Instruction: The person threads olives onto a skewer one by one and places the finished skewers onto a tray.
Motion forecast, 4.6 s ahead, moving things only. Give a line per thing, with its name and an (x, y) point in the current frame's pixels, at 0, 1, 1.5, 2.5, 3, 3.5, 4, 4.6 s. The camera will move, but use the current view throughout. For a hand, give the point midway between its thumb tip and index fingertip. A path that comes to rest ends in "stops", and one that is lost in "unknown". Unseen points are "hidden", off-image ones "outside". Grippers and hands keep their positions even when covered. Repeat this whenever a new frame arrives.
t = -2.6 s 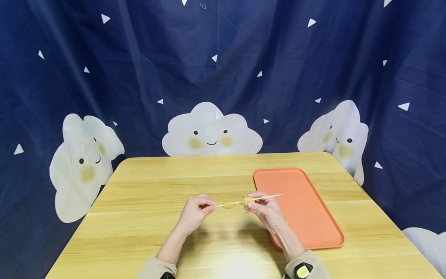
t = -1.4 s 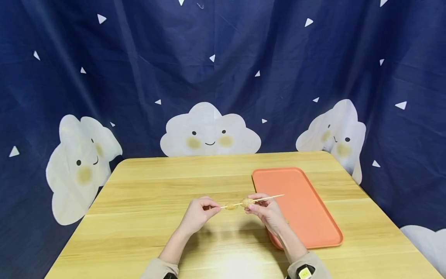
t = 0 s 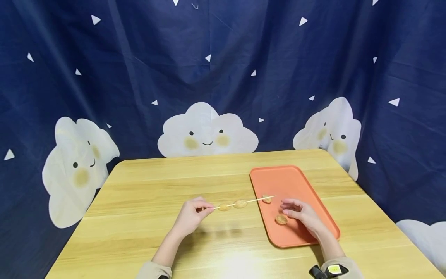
wooden skewer with olives: (234, 205) (235, 205) (234, 205) (231, 206) (228, 209) stops
yellow-green olive: (240, 204) (240, 205) (239, 205) (235, 206) (232, 210) stops
yellow-green olive: (281, 219) (280, 219) (281, 216) (278, 208) (274, 205) stops
left hand: (213, 211) (213, 212) (212, 212) (208, 214) (205, 217) stops
right hand: (282, 207) (280, 218) (279, 216) (275, 209) (271, 207) stops

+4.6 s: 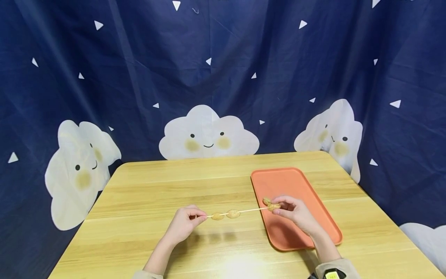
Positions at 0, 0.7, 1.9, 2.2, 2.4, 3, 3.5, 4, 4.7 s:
wooden skewer with olives: (228, 213) (231, 211) (235, 210) stops
yellow-green olive: (233, 214) (235, 212) (240, 211) (241, 210) stops
yellow-green olive: (274, 207) (271, 204) (268, 204) (267, 204) (265, 205) (263, 204) (260, 207) stops
left hand: (206, 220) (208, 218) (213, 217) (214, 217) (215, 217) (214, 216) (214, 217) stops
right hand: (272, 208) (269, 206) (265, 206) (263, 207) (262, 207) (262, 206) (259, 208) stops

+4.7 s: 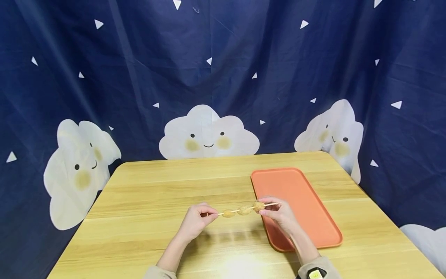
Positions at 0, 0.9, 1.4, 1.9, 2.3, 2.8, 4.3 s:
wooden skewer with olives: (238, 211) (231, 209) (228, 209) (228, 210) (228, 210) (227, 210) (224, 211)
yellow-green olive: (244, 211) (236, 209) (233, 209) (233, 210) (233, 211) (232, 211) (229, 211)
yellow-green olive: (259, 206) (249, 204) (245, 204) (246, 206) (246, 207) (244, 206) (241, 206)
left hand: (217, 217) (210, 216) (207, 218) (206, 218) stops
right hand: (258, 209) (276, 198) (275, 195) (269, 199) (266, 203) (267, 201) (269, 201)

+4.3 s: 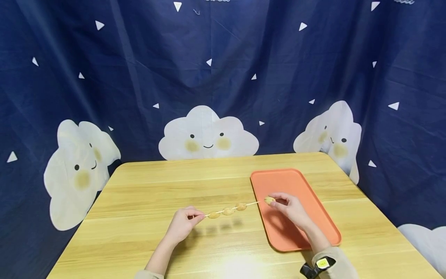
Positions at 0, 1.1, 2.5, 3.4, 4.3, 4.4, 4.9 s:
wooden skewer with olives: (224, 211) (224, 210) (222, 213) (224, 212) (228, 214) (229, 214) (234, 218)
yellow-green olive: (229, 211) (229, 211) (226, 213) (229, 212) (233, 213) (235, 213) (240, 216)
yellow-green olive: (241, 206) (241, 207) (240, 209) (242, 208) (246, 207) (247, 208) (252, 208)
yellow-green olive: (270, 201) (267, 202) (261, 204) (256, 206) (259, 203) (260, 203) (263, 202)
left hand: (203, 219) (203, 219) (201, 220) (203, 220) (207, 224) (208, 225) (214, 232)
right hand: (269, 201) (266, 202) (261, 205) (255, 206) (258, 203) (258, 203) (262, 201)

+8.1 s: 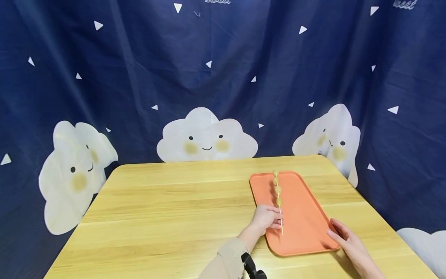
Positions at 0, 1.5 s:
yellow-green olive: (277, 190) (276, 200)
yellow-green olive: (275, 182) (273, 191)
yellow-green olive: (275, 174) (272, 183)

